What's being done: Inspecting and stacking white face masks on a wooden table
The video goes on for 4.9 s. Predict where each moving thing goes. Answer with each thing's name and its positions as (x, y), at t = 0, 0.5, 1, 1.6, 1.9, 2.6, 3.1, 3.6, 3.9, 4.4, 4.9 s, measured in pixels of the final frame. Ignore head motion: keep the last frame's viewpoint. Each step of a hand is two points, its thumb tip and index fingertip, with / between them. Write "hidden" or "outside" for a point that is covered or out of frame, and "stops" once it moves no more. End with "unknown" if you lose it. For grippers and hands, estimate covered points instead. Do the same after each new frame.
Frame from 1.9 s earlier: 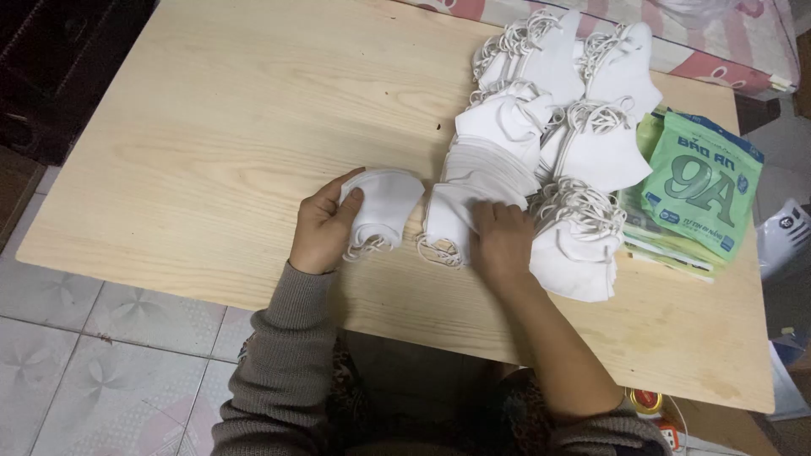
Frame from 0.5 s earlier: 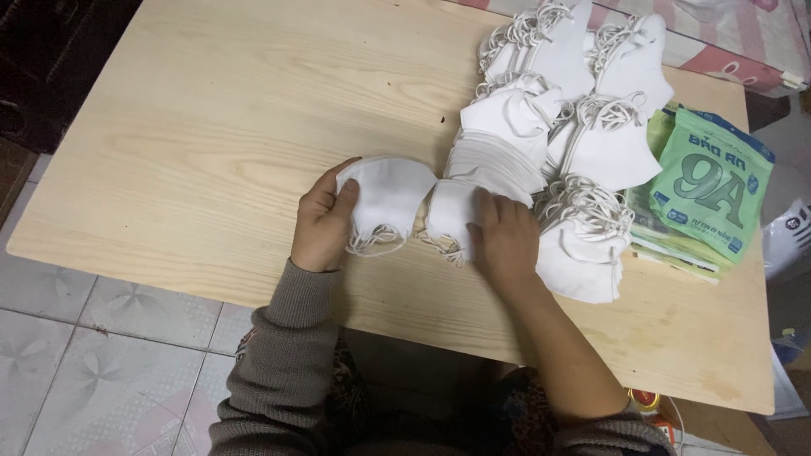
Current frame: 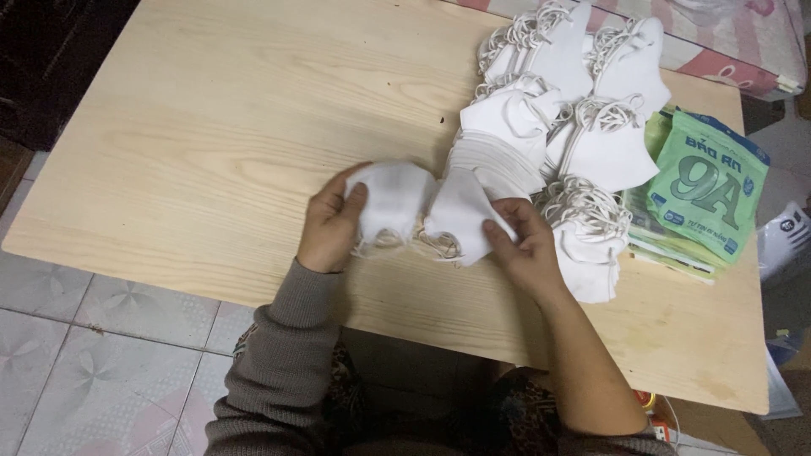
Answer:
small stack of white face masks: (392, 203) (429, 240) (398, 206) (385, 196) (393, 206) (437, 243) (404, 208) (392, 204) (398, 214) stops
white face mask: (464, 218) (439, 238) hidden hidden hidden hidden hidden hidden hidden hidden hidden
white face mask: hidden hidden (451, 215) (455, 214) (463, 226) (440, 247) hidden hidden hidden hidden hidden
left hand: (361, 184)/(368, 162) (410, 208)/(423, 194) (379, 192)/(384, 169) (356, 181)/(359, 159) (372, 190)/(377, 166) (429, 218)/(436, 194) (379, 192)/(381, 166) (367, 195)/(390, 182) (374, 199)/(387, 184) (381, 196)/(387, 183) (380, 195)/(384, 183)
right hand: (489, 224)/(494, 206) (459, 241)/(457, 208) (466, 218)/(470, 196) (468, 224)/(475, 191) (472, 234)/(474, 224) (443, 242)/(445, 237) (472, 222)/(484, 182) (483, 211)/(488, 200) (493, 209)/(491, 198) (486, 219)/(492, 205) (482, 224)/(491, 205)

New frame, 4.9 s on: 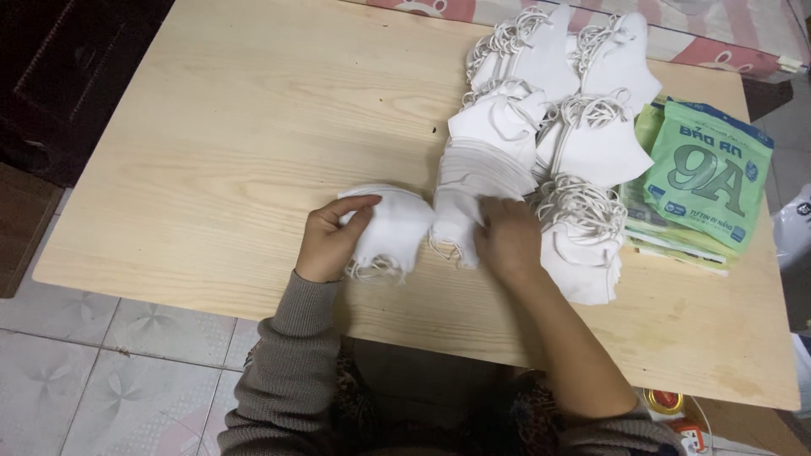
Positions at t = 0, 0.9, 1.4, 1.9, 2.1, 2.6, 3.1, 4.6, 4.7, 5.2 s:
small stack of white face masks: (389, 227) (406, 235) (387, 224) (394, 235) (419, 252) (426, 251) (432, 244) (419, 253) stops
white face mask: (457, 224) (462, 221) (458, 224) (466, 238) (439, 251) hidden hidden hidden hidden hidden
left hand: (371, 207)/(375, 195) (390, 216)/(394, 211) (364, 200)/(370, 199) (380, 207)/(389, 209) (400, 216)/(413, 221) (406, 224)/(410, 220) (408, 214)/(411, 211) (395, 215)/(403, 214) stops
right hand: (478, 229)/(485, 209) (479, 218)/(485, 198) (480, 211)/(482, 206) (495, 208)/(495, 201) (471, 226)/(469, 218) (438, 280)/(433, 263) (451, 341)/(445, 334) (471, 220)/(476, 200) (473, 215)/(478, 207) (467, 219)/(474, 212)

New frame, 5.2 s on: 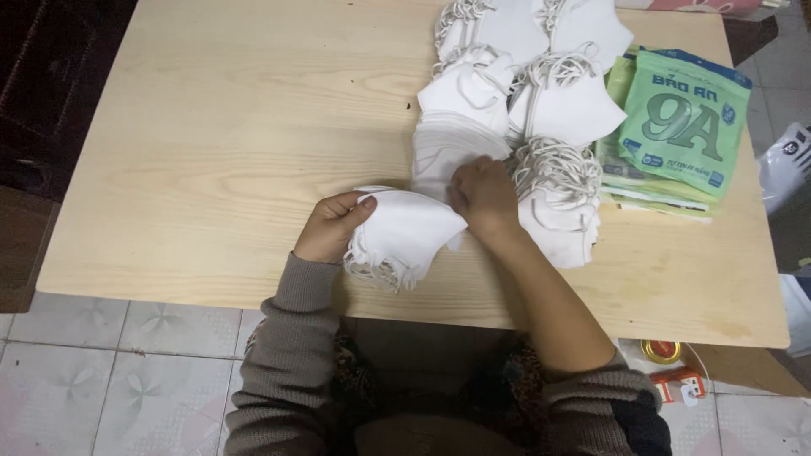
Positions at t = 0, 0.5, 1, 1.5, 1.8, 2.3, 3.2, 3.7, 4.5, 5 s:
small stack of white face masks: (405, 233) (433, 244) (451, 252) (416, 220) (416, 213) (415, 207) (368, 191) (396, 213) (437, 229) (433, 224)
pile of white masks with tangled ear loops: (558, 205) (558, 205) (558, 205) (558, 205) (562, 199) (572, 178) (580, 179) stops
white face mask: (445, 184) (508, 237) (466, 248) hidden hidden hidden hidden hidden hidden hidden
white face mask: hidden hidden hidden hidden hidden hidden (434, 180) (449, 230) hidden hidden
left hand: (377, 199)/(385, 195) (424, 207)/(432, 207) (428, 209)/(439, 213) (391, 197)/(392, 185) (385, 190)/(373, 155) (387, 196)/(385, 178) (345, 190)/(351, 175) (385, 203)/(391, 190) (414, 199)/(418, 200) (411, 196)/(415, 196)
right hand: (451, 192)/(457, 184) (519, 199)/(519, 183) (474, 214)/(476, 208) (486, 211)/(497, 200) (519, 234)/(510, 193) (535, 208)/(534, 172) (436, 175)/(429, 147) (452, 225)/(446, 212) (460, 171)/(462, 169) (476, 165)/(484, 153)

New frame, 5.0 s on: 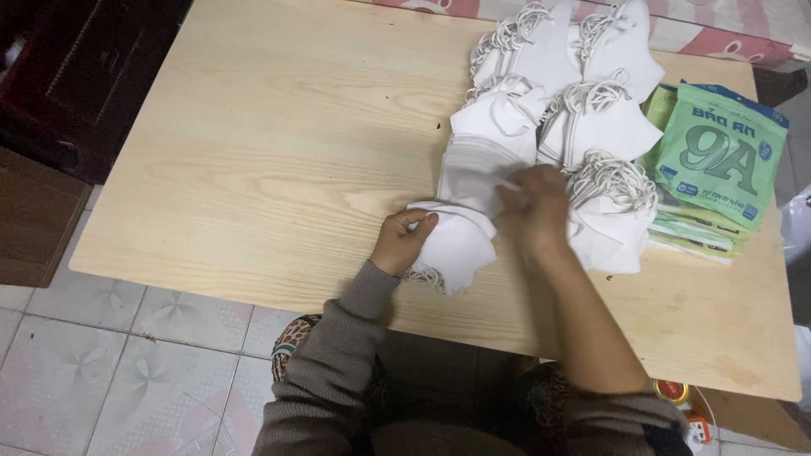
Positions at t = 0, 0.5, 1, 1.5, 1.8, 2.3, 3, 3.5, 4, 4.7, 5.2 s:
small stack of white face masks: (454, 243) (463, 239) (467, 241) (463, 238) (461, 239) (468, 221) (469, 240) (464, 241) (464, 244) (465, 241) (458, 243)
white face mask: (479, 187) (473, 238) (470, 241) hidden hidden hidden hidden hidden hidden hidden hidden
white face mask: hidden hidden hidden (469, 178) (470, 179) (510, 226) (472, 241) (465, 241) (467, 244) (471, 237) (492, 245)
left hand: (435, 214)/(439, 215) (441, 197)/(451, 203) (458, 214)/(461, 209) (449, 211)/(451, 211) (446, 213)/(448, 213) (455, 189)/(459, 183) (443, 206)/(455, 205) (437, 209)/(451, 208) stops
right hand: (501, 191)/(512, 180) (487, 222)/(490, 226) (481, 219)/(482, 220) (486, 191)/(491, 172) (486, 191)/(493, 180) (534, 224)/(544, 206) (495, 222)/(499, 208) (491, 222)/(497, 215) (493, 225)/(499, 221) (509, 216)/(511, 210) (508, 228)/(511, 216)

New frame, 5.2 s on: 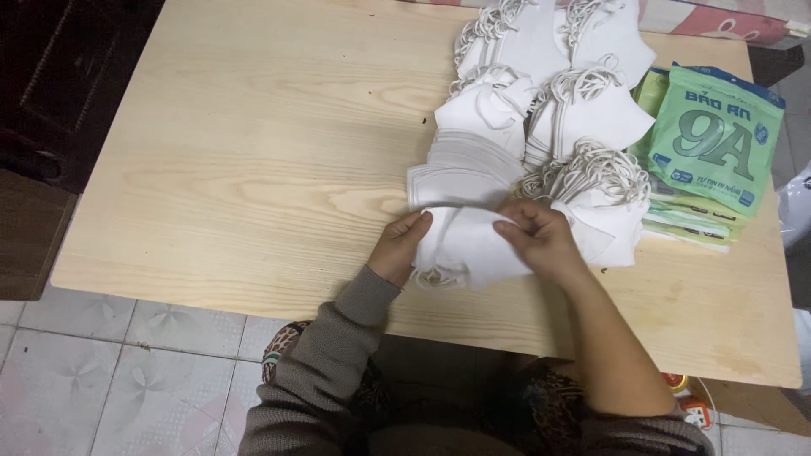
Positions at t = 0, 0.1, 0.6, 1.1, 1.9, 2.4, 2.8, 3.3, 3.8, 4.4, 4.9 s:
small stack of white face masks: (450, 244) (446, 250) (450, 246) (382, 193) (441, 234) (384, 195) (378, 190) (441, 228) (422, 210) (387, 193) (405, 207)
white face mask: (484, 246) (484, 260) (452, 246) hidden hidden hidden hidden hidden hidden hidden hidden
white face mask: hidden hidden hidden (454, 210) (446, 235) hidden hidden hidden hidden hidden hidden
white face mask: hidden hidden hidden hidden hidden (458, 205) (472, 193) (450, 227) (426, 210) hidden hidden
white face mask: hidden hidden hidden hidden hidden hidden hidden hidden hidden (455, 209) (487, 197)
left hand: (431, 212)/(443, 213) (429, 214)/(440, 215) (437, 218)/(442, 223) (341, 175)/(348, 167) (410, 201)/(425, 195) (344, 180)/(352, 170) (335, 180)/(342, 169) (404, 199)/(418, 192) (381, 190)/(388, 178) (345, 182)/(351, 170) (372, 191)/(380, 179)
right hand: (501, 227)/(503, 215) (488, 235)/(493, 220) (472, 219)/(476, 214) (479, 204)/(483, 191) (480, 217)/(483, 212) (477, 212)/(489, 182) (502, 191)/(513, 181) (474, 215)/(485, 217) (474, 202)/(484, 193) (479, 203)/(486, 187) (531, 187)/(528, 183)

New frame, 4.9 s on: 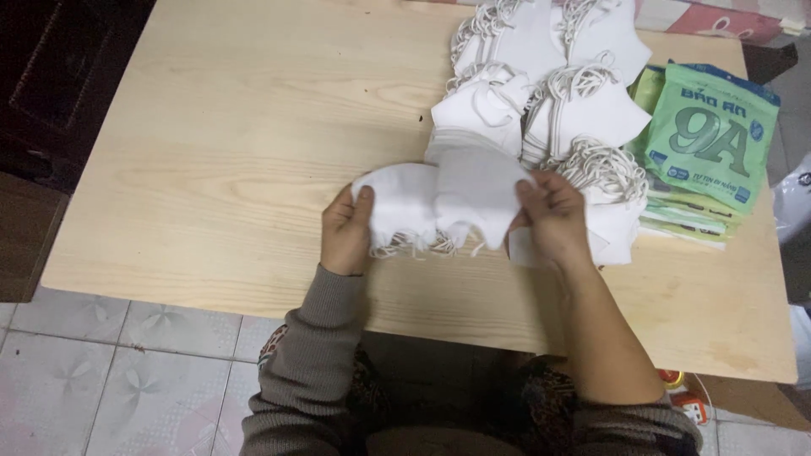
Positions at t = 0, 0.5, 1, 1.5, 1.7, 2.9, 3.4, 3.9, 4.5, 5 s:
small stack of white face masks: (399, 204) (436, 225) (414, 212) (387, 197) (399, 202) (436, 233) (437, 249) (437, 251) (440, 240) (397, 208)
white face mask: (482, 194) (439, 223) hidden hidden hidden hidden hidden hidden hidden hidden
white face mask: hidden hidden hidden (454, 207) (465, 207) (441, 231) (442, 246) (467, 237) (444, 242) hidden
left hand: (366, 188)/(373, 176) (401, 198)/(411, 187) (375, 189)/(380, 179) (344, 188)/(346, 170) (370, 196)/(364, 177) (407, 212)/(413, 205) (429, 220)/(433, 216) (430, 220)/(432, 217) (419, 217)/(420, 215) (357, 188)/(351, 168)
right hand: (525, 183)/(523, 180) (477, 209)/(477, 208) (471, 200)/(468, 194) (477, 198)/(488, 187) (492, 195)/(502, 188) (464, 218)/(482, 197) (455, 222)/(451, 215) (493, 208)/(495, 201) (474, 210)/(473, 206) (476, 208)/(488, 189)

